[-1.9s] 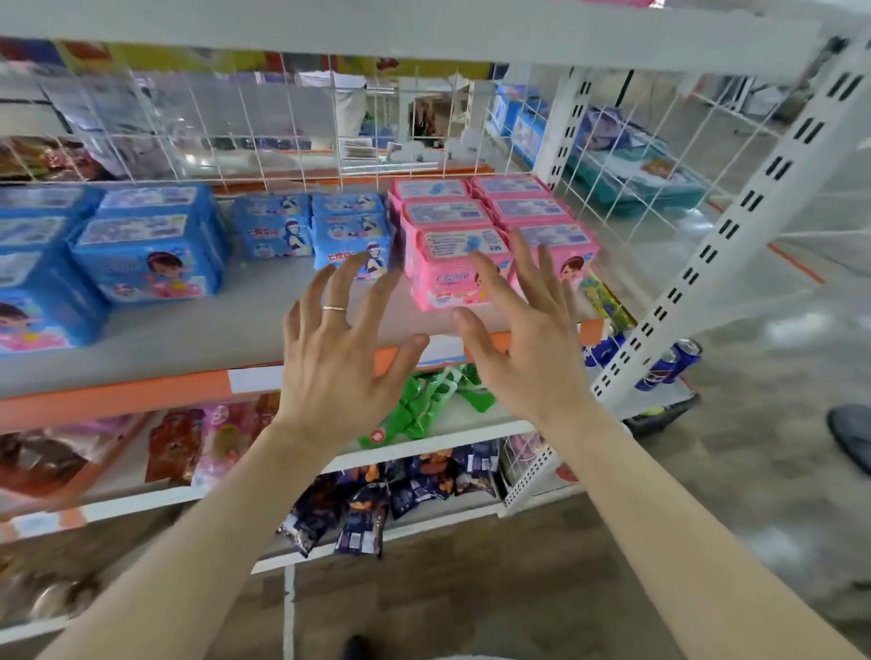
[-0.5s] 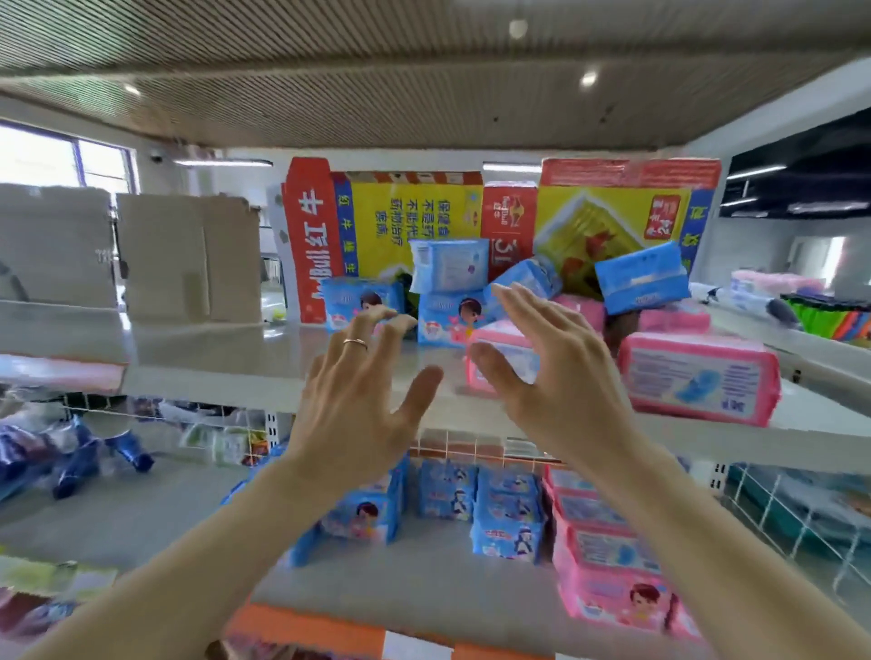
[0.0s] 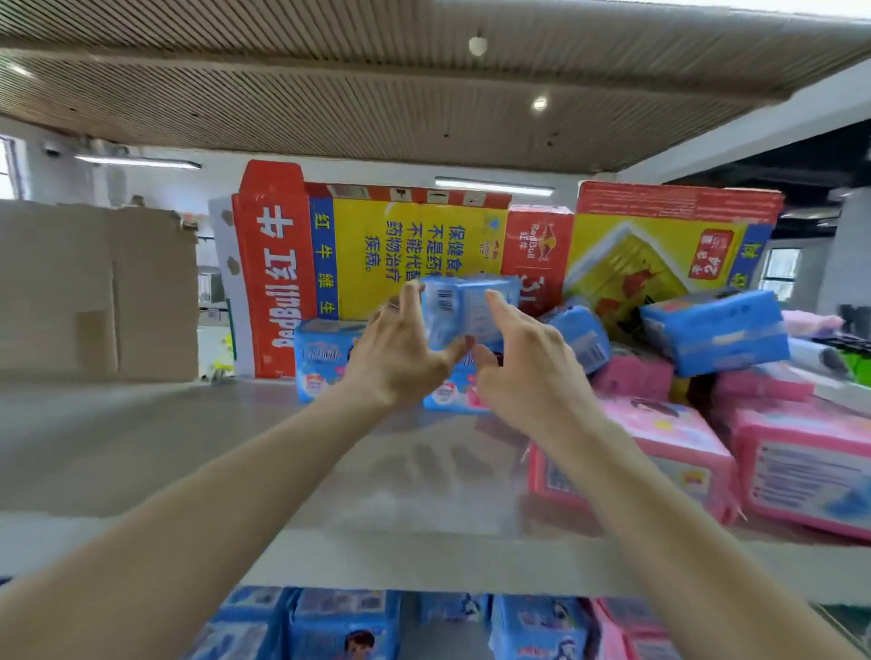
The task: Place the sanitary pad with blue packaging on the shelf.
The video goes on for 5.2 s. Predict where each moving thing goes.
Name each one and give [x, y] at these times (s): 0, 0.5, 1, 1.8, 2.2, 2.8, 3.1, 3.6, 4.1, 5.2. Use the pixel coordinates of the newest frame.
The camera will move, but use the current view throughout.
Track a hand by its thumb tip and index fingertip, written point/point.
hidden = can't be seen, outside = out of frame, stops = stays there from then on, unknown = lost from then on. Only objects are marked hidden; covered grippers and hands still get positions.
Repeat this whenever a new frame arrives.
small light-blue sanitary pad pack: [468, 310] [465, 302] [458, 435] outside outside outside outside outside outside [462, 647]
left hand: [475, 342]/[423, 290] [448, 338]/[419, 294] [433, 506]/[417, 432] outside outside outside outside outside outside outside/[415, 648]
right hand: [476, 354]/[491, 285] [502, 329]/[526, 268] [545, 382]/[504, 359] outside outside outside outside outside outside outside

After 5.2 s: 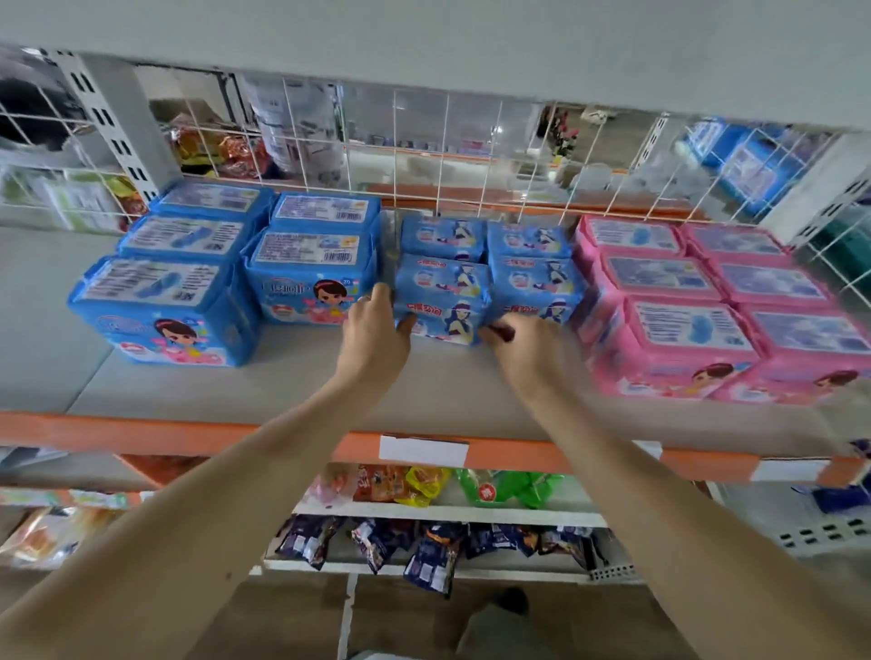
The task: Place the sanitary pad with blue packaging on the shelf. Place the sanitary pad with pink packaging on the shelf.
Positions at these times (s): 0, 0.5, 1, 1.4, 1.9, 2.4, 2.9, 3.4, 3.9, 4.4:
left hand: [411, 312]/[393, 301] [444, 361]/[460, 330] [471, 358]/[475, 316] [455, 359]/[463, 307] [459, 350]/[462, 302] [457, 351]/[455, 295] [482, 381]/[465, 314] [620, 379]/[582, 288] outside unknown
right hand: [483, 327]/[491, 332] [521, 335]/[531, 309] [523, 332]/[537, 292] [516, 349]/[498, 305] [495, 342]/[492, 301] [490, 332]/[511, 267] [493, 371]/[523, 308] [679, 391]/[700, 299] outside unknown

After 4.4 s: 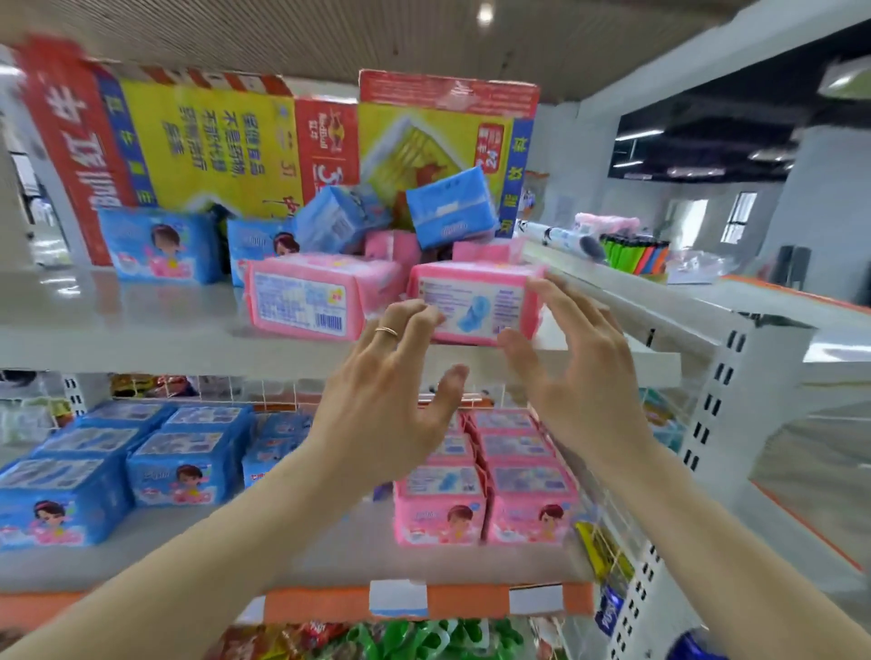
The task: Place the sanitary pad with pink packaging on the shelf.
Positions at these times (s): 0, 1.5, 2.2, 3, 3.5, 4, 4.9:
pink sanitary pad pack: [475, 302] [443, 494] [413, 541] [363, 539] [347, 540] [368, 549] [528, 538]
left hand: [461, 365]/[440, 319] [429, 521]/[388, 461] [365, 529]/[347, 547] [306, 537]/[317, 527] [291, 536]/[312, 535] [314, 550]/[306, 497] [516, 557]/[485, 506]
right hand: [506, 330]/[529, 279] [513, 530]/[538, 463] [490, 587]/[478, 512] [402, 528]/[388, 519] [372, 528]/[382, 499] [399, 556]/[417, 520] [550, 545]/[559, 533]

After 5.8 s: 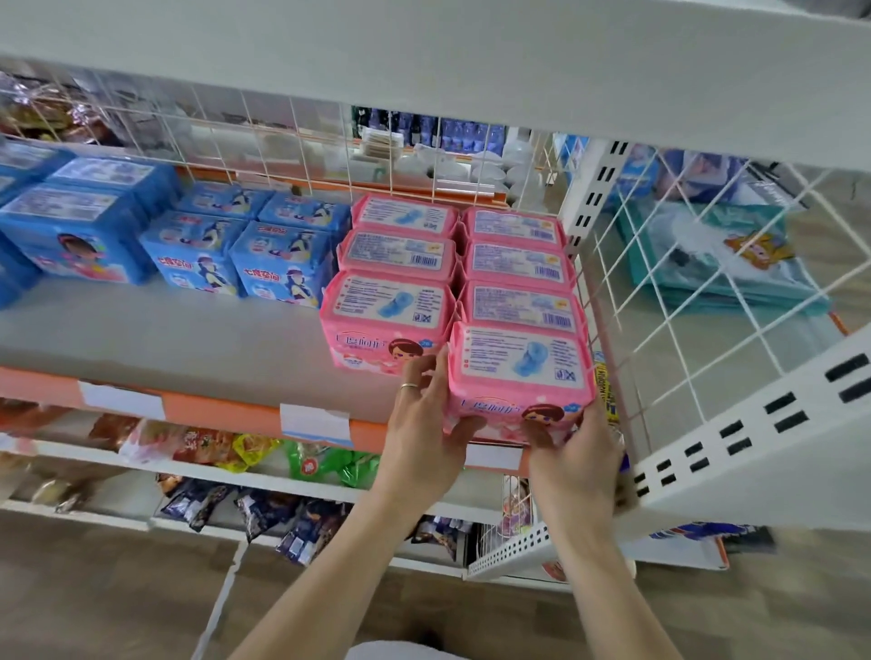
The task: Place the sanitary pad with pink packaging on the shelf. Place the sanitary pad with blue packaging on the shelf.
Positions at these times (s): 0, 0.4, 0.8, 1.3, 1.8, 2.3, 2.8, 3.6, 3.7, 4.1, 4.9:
pink sanitary pad pack: [520, 381] [519, 380] [517, 385] [516, 386] [516, 380] [515, 382] [511, 382] [549, 381] stops
left hand: [483, 416]/[455, 342] [481, 416]/[458, 343] [477, 421]/[458, 358] [477, 424]/[437, 349] [475, 425]/[474, 353] [477, 426]/[470, 351] [475, 415]/[472, 342] [329, 411]/[306, 337] [277, 407]/[257, 332] outside outside
right hand: [522, 420]/[553, 384] [520, 429]/[554, 376] [518, 439]/[554, 383] [515, 436]/[562, 382] [500, 421]/[536, 339] [516, 427]/[543, 349] [535, 424]/[553, 352] [381, 385]/[408, 329] [328, 383]/[364, 325] outside/[81, 280] outside

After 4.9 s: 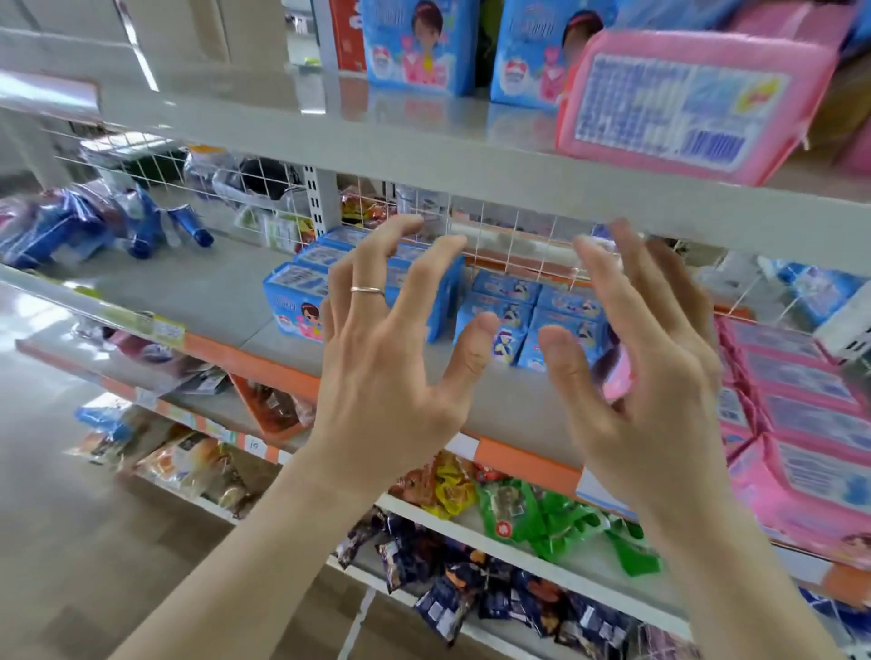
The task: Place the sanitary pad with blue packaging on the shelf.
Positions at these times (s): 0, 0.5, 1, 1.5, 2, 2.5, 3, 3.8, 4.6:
blue sanitary pad pack with cartoon girl: [418, 44] [418, 44] [418, 44] [418, 44] [418, 44] [418, 33] outside outside [434, 224]
left hand: [488, 305]/[456, 244] [617, 324]/[583, 226] [642, 172]/[613, 50] [441, 11]/outside outside [383, 28]/[382, 6] outside outside [324, 203]/[338, 148]
right hand: [555, 323]/[588, 246] [747, 367]/[838, 207] [828, 166]/outside [453, 6]/outside outside [418, 4]/outside outside outside [505, 219]/[552, 135]

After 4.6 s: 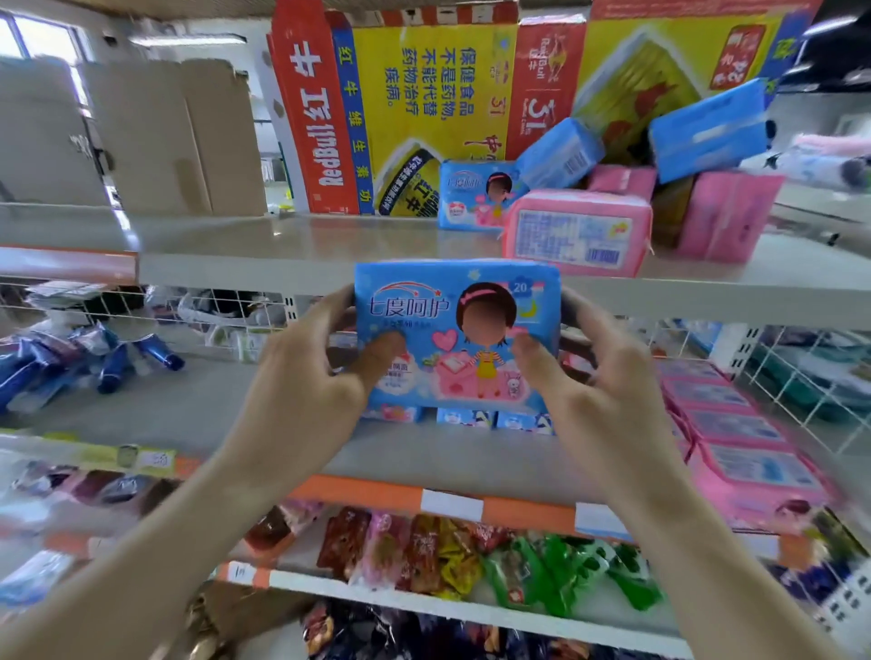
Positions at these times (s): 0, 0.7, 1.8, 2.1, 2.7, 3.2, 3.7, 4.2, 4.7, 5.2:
blue sanitary pad pack with cartoon girl: [457, 335] [406, 395] [376, 412] [385, 406] [383, 422] [385, 416] stops
left hand: [391, 333]/[393, 299] [360, 390]/[367, 368] [343, 412]/[349, 396] [354, 410]/[351, 396] [356, 422]/[335, 415] [299, 415]/[266, 391] [297, 416]/[277, 408] [300, 424]/[273, 405] [293, 415]/[271, 387] [289, 413]/[265, 384]
right hand: [516, 332]/[524, 281] [439, 396]/[439, 373] [401, 409]/[395, 386] [386, 403]/[425, 378] [383, 431]/[409, 404] [382, 428]/[416, 406] [382, 428]/[408, 402] [373, 434]/[427, 394] [362, 432]/[381, 400] [359, 431]/[386, 394]

